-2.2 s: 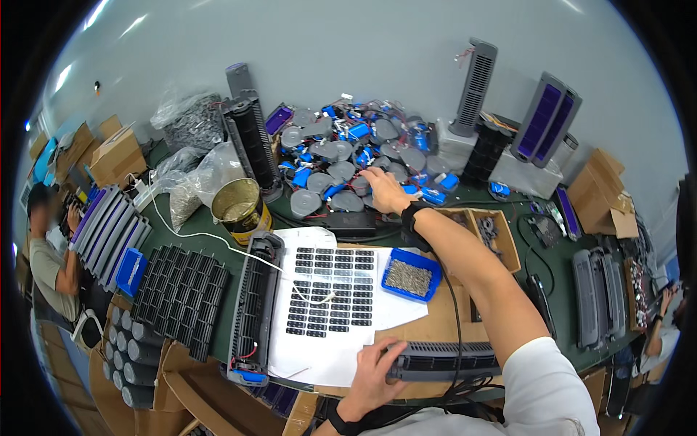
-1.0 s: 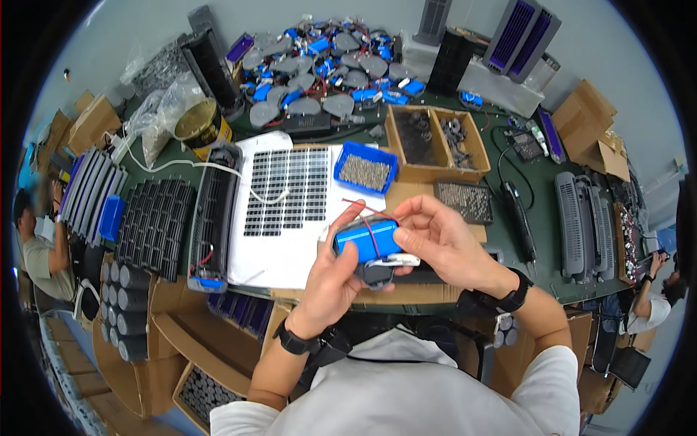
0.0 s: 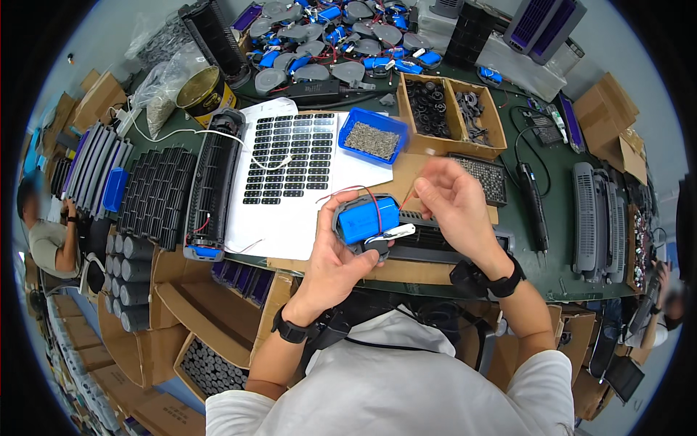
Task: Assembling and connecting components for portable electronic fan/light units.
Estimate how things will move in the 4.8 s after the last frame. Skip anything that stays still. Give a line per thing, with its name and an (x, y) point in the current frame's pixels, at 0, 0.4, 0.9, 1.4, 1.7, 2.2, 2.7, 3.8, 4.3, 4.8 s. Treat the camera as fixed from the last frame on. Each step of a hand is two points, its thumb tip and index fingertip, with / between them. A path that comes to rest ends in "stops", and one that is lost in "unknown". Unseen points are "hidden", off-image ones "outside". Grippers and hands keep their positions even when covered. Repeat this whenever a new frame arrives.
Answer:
blue battery pack with gray end cap: (367, 220) (355, 215) (346, 216) (363, 211) (366, 206) (371, 214) (374, 217) (304, 209) (334, 208) (336, 209)
long gray fan housing: (438, 242) (438, 242) (438, 242) (438, 242) (438, 242) (438, 242) (438, 242) (422, 247) (414, 249) (416, 251)
left hand: (377, 253)/(356, 190) (372, 248)/(341, 188) (356, 246)/(337, 190) (366, 229)/(358, 191) (369, 220)/(358, 177) (378, 235)/(364, 180) (377, 230)/(368, 184) (324, 219)/(293, 189) (346, 220)/(324, 186) (343, 224)/(329, 183)
right hand: (416, 182)/(418, 178) (392, 240)/(389, 223) (381, 274)/(378, 261) (390, 264)/(386, 249) (393, 261)/(388, 242) (393, 261)/(383, 253) (395, 244)/(391, 237) (398, 253)/(386, 209) (351, 233)/(374, 206) (351, 206)/(365, 208)

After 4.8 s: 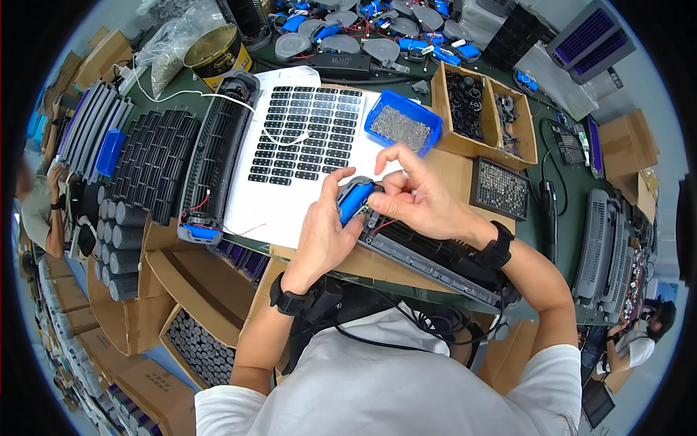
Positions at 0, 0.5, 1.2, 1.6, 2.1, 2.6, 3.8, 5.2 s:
blue battery pack with gray end cap: (355, 201) (368, 202) (367, 210) (383, 204) (531, 215) (599, 246) (455, 239) (462, 236)
long gray fan housing: (433, 257) (429, 260) (428, 263) (439, 253) (487, 269) (567, 269) (392, 212) (380, 208)
black corded electric screwdriver: (549, 218) (549, 218) (549, 218) (549, 218) hidden hidden (620, 208) (597, 175)
left hand: (359, 216)/(350, 169) (373, 216)/(375, 174) (383, 250)/(378, 175) (404, 264)/(384, 172) (475, 278)/(540, 169) (540, 290)/(606, 167) (431, 257)/(466, 219) (443, 256)/(471, 219)
right hand: (374, 201)/(389, 205) (384, 223)/(383, 217) (387, 232)/(387, 225) (403, 173)/(391, 180) (613, 236)/(581, 120) (612, 294)/(580, 178) (643, 227)/(620, 178) (631, 225)/(594, 143)

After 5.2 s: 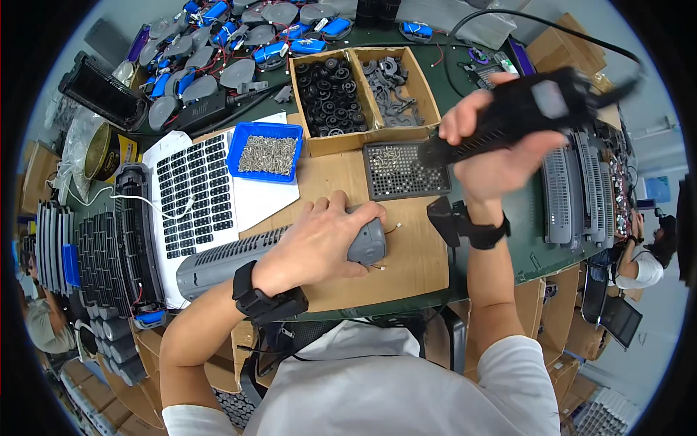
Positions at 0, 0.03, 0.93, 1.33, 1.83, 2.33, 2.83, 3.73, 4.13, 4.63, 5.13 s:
blue battery pack with gray end cap: (371, 242) (372, 242) (370, 244) (372, 242) (369, 245) (377, 234) (331, 310) (332, 314) (348, 317) stops
long gray fan housing: (261, 255) (262, 253) (261, 254) (263, 252) (256, 251) (266, 257) (306, 327) (309, 333) (323, 341) stops
black corded electric screwdriver: (510, 117) (500, 115) (501, 110) (521, 161) (488, 177) (531, 134) (472, 109) (476, 107) (508, 175) (479, 181) (487, 168)
left hand: (358, 269)/(376, 220) (358, 269)/(376, 221) (358, 270)/(377, 221) (359, 264)/(378, 212) (365, 262)/(381, 207) (342, 271)/(366, 209) (319, 365)/(320, 271) (328, 362)/(321, 277) (339, 361)/(338, 278) stops
right hand: (588, 169)/(495, 72) (568, 149)/(482, 76) (561, 133)/(479, 67) (609, 211)/(473, 78) (553, 239)/(376, 160) (595, 178)/(522, 82) (520, 114)/(457, 79) (533, 118)/(461, 79) (594, 173)/(533, 108) (563, 167)/(473, 106) (570, 158)/(486, 94)

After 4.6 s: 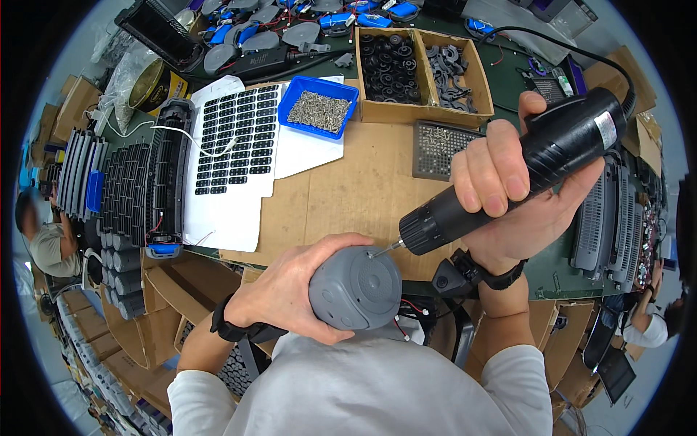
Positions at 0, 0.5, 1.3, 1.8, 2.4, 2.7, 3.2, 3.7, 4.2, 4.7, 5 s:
blue battery pack with gray end cap: (368, 283) (366, 280) hidden hidden hidden (359, 219) (352, 280) (357, 291) stops
long gray fan housing: (335, 298) (334, 294) (273, 235) (273, 235) (273, 235) (274, 238) (319, 294) (320, 307) (323, 305) (327, 301) (327, 298)
black corded electric screwdriver: (523, 169) (533, 158) (556, 177) (559, 193) (555, 201) (558, 179) (526, 173) (521, 180) (517, 180) (583, 145) (550, 118)
left hand: (347, 333)/(369, 243) (344, 328)/(370, 237) (397, 249)/(404, 210) (398, 261)/(393, 243) (394, 249)/(396, 241) (346, 245)/(351, 166) (327, 322)/(340, 241) (329, 329)/(341, 251) (333, 328)/(346, 250) (336, 330)/(350, 252) (341, 330)/(350, 255)
right hand: (604, 163)/(528, 79) (611, 157)/(540, 73) (643, 205)/(599, 99) (644, 218)/(593, 99) (644, 237)/(592, 111) (643, 219)/(595, 95) (623, 180)/(563, 84) (630, 195)/(559, 76) (620, 200)/(538, 84) (628, 193)/(578, 96) (584, 136)/(532, 84)

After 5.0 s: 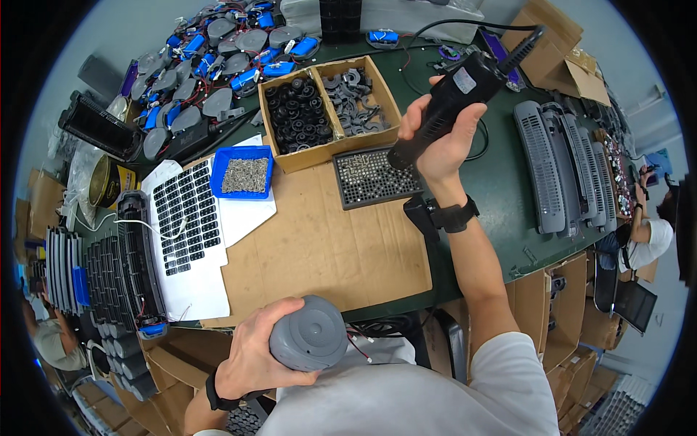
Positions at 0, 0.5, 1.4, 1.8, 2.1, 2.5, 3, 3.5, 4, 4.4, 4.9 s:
blue battery pack with gray end cap: (317, 329) (315, 326) (310, 327) (308, 331) (308, 332) (302, 328) (200, 341) (256, 334) hidden hidden hidden
long gray fan housing: (293, 343) (291, 340) (287, 345) (284, 350) (286, 350) (282, 349) (197, 362) (241, 372) (195, 353) (192, 356) (271, 258)
black corded electric screwdriver: (449, 109) (433, 109) (432, 203) (403, 234) (397, 237) (398, 248) (497, 142) (467, 191) (467, 191) (467, 191) hidden
left hand: (318, 367)/(300, 302) (318, 366)/(297, 299) (314, 364)/(301, 296) (315, 366)/(297, 297) (315, 365)/(298, 297) (312, 363)/(292, 289) (245, 374)/(174, 303) (281, 379)/(209, 308) (159, 395)/(106, 357) (146, 360)/(138, 356) (171, 321)/(134, 312)
right hand: (494, 110)/(429, 80) (470, 104)/(408, 86) (535, 146)/(424, 100) (508, 177)/(359, 138) (502, 187)/(345, 140) (507, 217)/(353, 213) (484, 128)/(486, 124) (313, 339)/(264, 285) (239, 369)/(194, 304) (233, 352)/(221, 269) (329, 271)/(309, 169)

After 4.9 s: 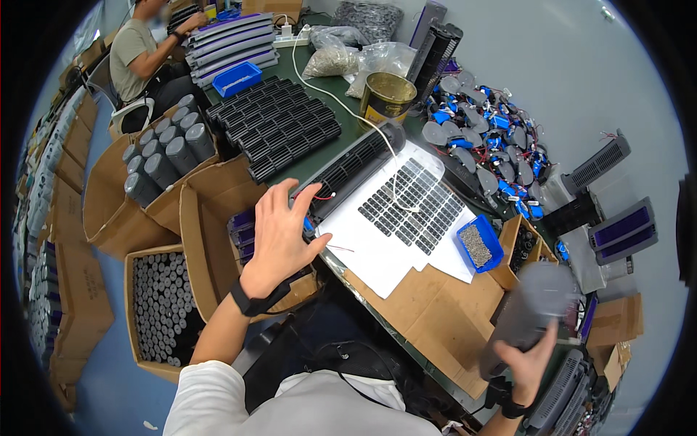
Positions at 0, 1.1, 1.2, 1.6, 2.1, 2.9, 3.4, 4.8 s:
blue battery pack with gray end cap: hidden (457, 293) (449, 301) (434, 291) hidden hidden hidden hidden
long gray fan housing: (527, 318) (474, 322) (467, 332) (447, 326) hidden hidden hidden hidden
long gray fan housing with blue battery: (348, 172) (308, 159) (302, 167) stops
left hand: (320, 232)/(316, 186) (259, 194)/(254, 171) (222, 206)/(217, 194) (235, 249)/(231, 244) (258, 232)/(254, 227) (266, 234)/(266, 231) (264, 238)/(261, 235) (275, 257)/(271, 251)
right hand: (509, 344)/(543, 297) (469, 346)/(498, 309) (475, 339)/(494, 314) (385, 315)/(379, 283) (400, 320)/(394, 280) (534, 349)/(531, 330) (520, 369)/(518, 346) (447, 324)/(444, 291)

